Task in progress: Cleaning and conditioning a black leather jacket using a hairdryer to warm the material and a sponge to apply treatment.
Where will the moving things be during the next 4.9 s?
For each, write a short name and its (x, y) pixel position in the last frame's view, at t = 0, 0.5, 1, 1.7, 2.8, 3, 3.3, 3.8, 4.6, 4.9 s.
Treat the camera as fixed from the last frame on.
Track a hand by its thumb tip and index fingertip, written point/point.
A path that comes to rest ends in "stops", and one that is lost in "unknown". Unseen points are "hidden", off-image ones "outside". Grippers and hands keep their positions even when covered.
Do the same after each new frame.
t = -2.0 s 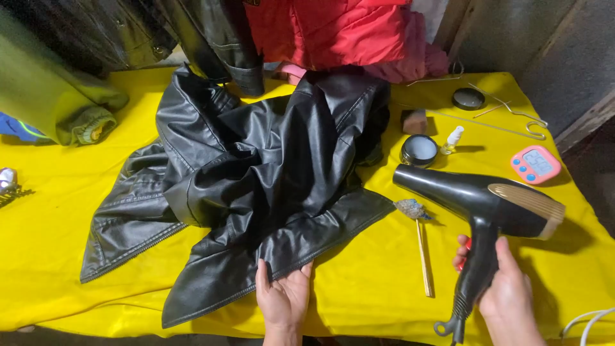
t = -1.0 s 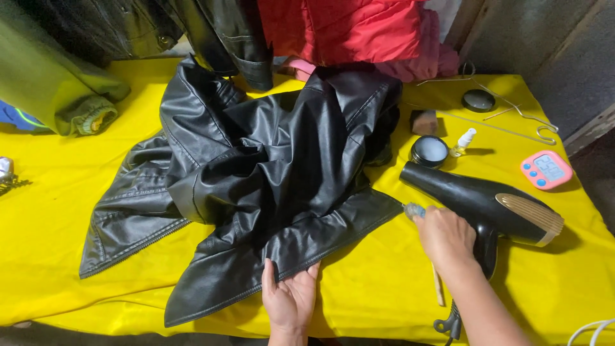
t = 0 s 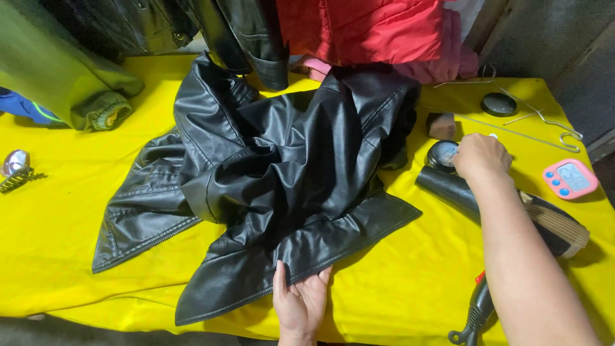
sponge applicator on a wooden stick: (449, 154) (452, 149) (347, 221) (387, 205) (398, 215) (351, 213) (405, 215) (359, 244) (404, 211) (387, 205)
left hand: (272, 261)/(297, 242) (272, 259)/(298, 240) (278, 262)/(291, 244) (275, 266)/(282, 255) (278, 264)/(281, 251) (278, 265)/(282, 250) (279, 265)/(280, 250) (288, 263)/(301, 248) (314, 258)/(321, 242) (315, 256)/(322, 242)
right hand: (463, 155)/(468, 151) (459, 151)/(460, 147) (356, 224)/(351, 211) (402, 202)/(398, 199) (412, 214)/(410, 216) (361, 213)/(359, 203) (426, 213)/(423, 216) (372, 246)/(368, 251) (420, 212)/(417, 208) (399, 209)/(402, 205)

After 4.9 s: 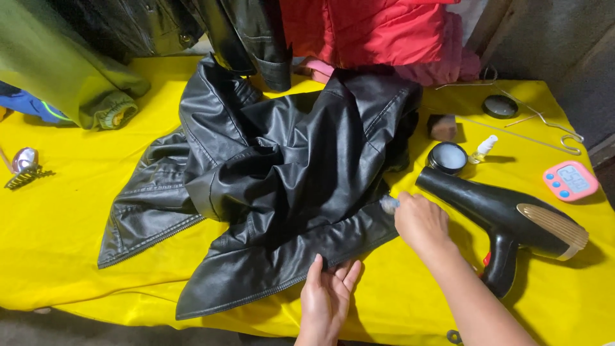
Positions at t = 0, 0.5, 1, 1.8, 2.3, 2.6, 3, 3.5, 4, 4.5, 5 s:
sponge applicator on a wooden stick: (389, 204) (373, 230) (391, 205) (433, 217) (438, 221) (446, 227) stops
small spray bottle with white cap: (483, 149) (483, 149) (483, 149) (483, 149) (483, 149) (483, 149) (486, 148) (413, 178) (368, 228) (393, 219) (392, 209)
right hand: (401, 209)/(405, 205) (384, 229)/(386, 234) (402, 208)/(407, 208) (436, 222)/(447, 220) (434, 230)/(446, 224) (496, 155)/(509, 147) (478, 148)/(501, 145) (410, 189)/(401, 170) (374, 239)/(352, 220) (395, 232)/(382, 207) (396, 223)/(387, 211)

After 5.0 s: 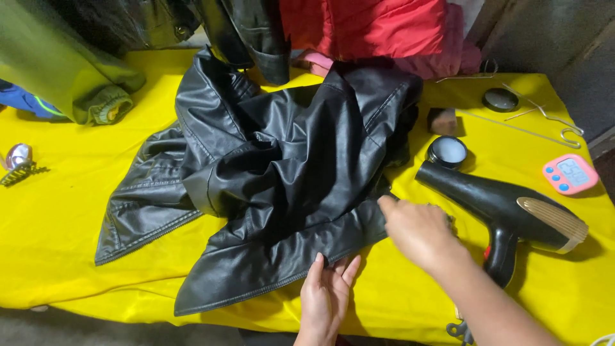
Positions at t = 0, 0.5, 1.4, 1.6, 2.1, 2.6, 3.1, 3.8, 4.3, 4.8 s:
black and gold hairdryer: (506, 207) (506, 207) (506, 207) (506, 207) (506, 207) (527, 211) (535, 204) (481, 228) (527, 215) (563, 225)
small spray bottle with white cap: (390, 204) (452, 148) (483, 136) (489, 139) stops
right hand: (395, 218)/(386, 206) (444, 161)/(449, 134) (472, 138)/(486, 121) (478, 131)/(503, 105) (464, 247)/(470, 225) (491, 272)/(492, 257) (506, 255)/(497, 240) (471, 286)/(462, 285) (530, 265)/(501, 264) (553, 260)/(524, 249)

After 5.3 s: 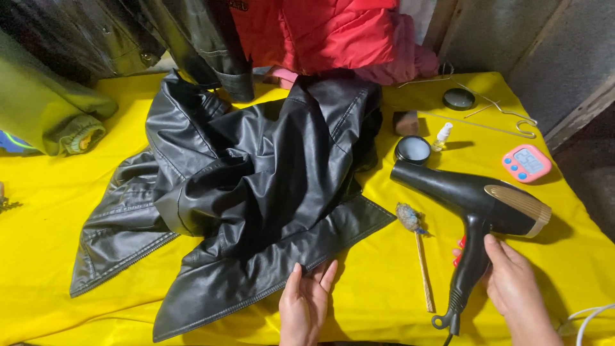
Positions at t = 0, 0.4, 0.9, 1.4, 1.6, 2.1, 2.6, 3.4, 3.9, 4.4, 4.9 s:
sponge applicator on a wooden stick: (409, 218) (409, 218) (407, 217) (385, 233) (381, 229) (372, 231) (373, 240) (421, 137) (415, 151) (407, 138) (334, 225)
left hand: (296, 264)/(295, 244) (296, 264)/(294, 245) (293, 260)/(294, 244) (390, 265)/(359, 221) (387, 246)/(369, 215) (373, 238)/(367, 228) (372, 250)/(375, 264) (319, 283)/(336, 266) (267, 300)/(284, 290) (277, 279)/(282, 270) (280, 272)/(292, 259)
right hand: (487, 236)/(472, 235) (468, 267)/(488, 243) (408, 227)/(419, 225) (391, 250)/(403, 233) (389, 255)/(391, 248) (389, 258)/(395, 225) (385, 261)/(373, 235) (435, 144)/(429, 133) (426, 155)/(416, 149) (424, 147)/(415, 134) (347, 237)/(335, 223)

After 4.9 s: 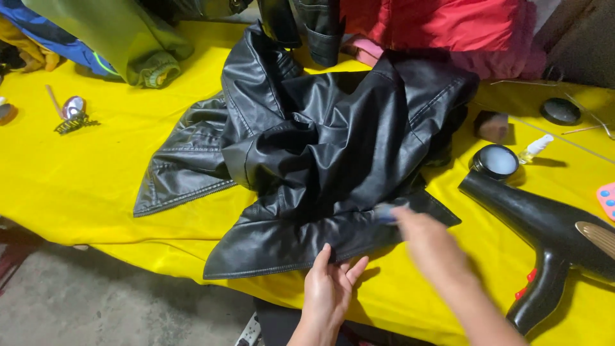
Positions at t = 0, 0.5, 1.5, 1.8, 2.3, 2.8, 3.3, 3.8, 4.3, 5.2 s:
sponge applicator on a wooden stick: (388, 212) (392, 205) (428, 205) (424, 217) (420, 209) (427, 208) (427, 198) (436, 195) (438, 216) (419, 219)
right hand: (402, 228)/(391, 211) (415, 219)/(402, 200) (443, 221)/(438, 205) (445, 229)/(432, 217) (435, 219)/(425, 204) (441, 226)/(434, 207) (448, 209)/(436, 193) (455, 207)/(445, 189) (459, 229)/(446, 210) (441, 228)/(423, 213)

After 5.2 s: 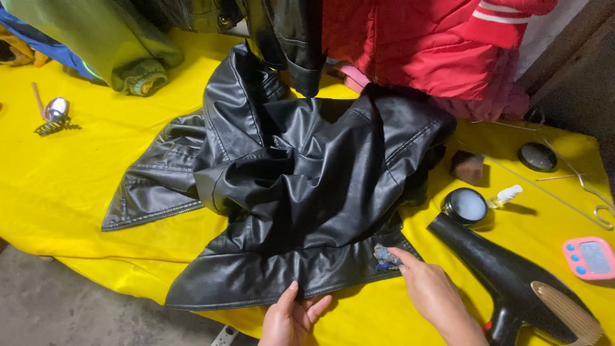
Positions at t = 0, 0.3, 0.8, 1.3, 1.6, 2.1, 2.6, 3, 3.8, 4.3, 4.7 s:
sponge applicator on a wooden stick: (386, 256) (394, 245) (338, 255) (363, 251) (379, 256) (390, 260) (385, 238) (399, 262) (290, 277) (312, 276) (339, 259)
left hand: (296, 280)/(307, 274) (293, 277)/(299, 275) (298, 280)/(311, 272) (296, 278)/(307, 267) (298, 279)/(303, 266) (297, 279)/(303, 271) (297, 278)/(302, 266) (298, 278)/(306, 265) (282, 279)/(308, 272) (296, 271)/(318, 265) (299, 268)/(319, 259)
right hand: (405, 268)/(391, 250) (411, 257)/(401, 239) (354, 272)/(342, 248) (382, 270)/(371, 243) (394, 278)/(387, 253) (405, 287)/(399, 262) (399, 255)/(394, 233) (428, 288)/(410, 256) (308, 300)/(294, 269) (334, 296)/(319, 269) (357, 279)/(346, 252)

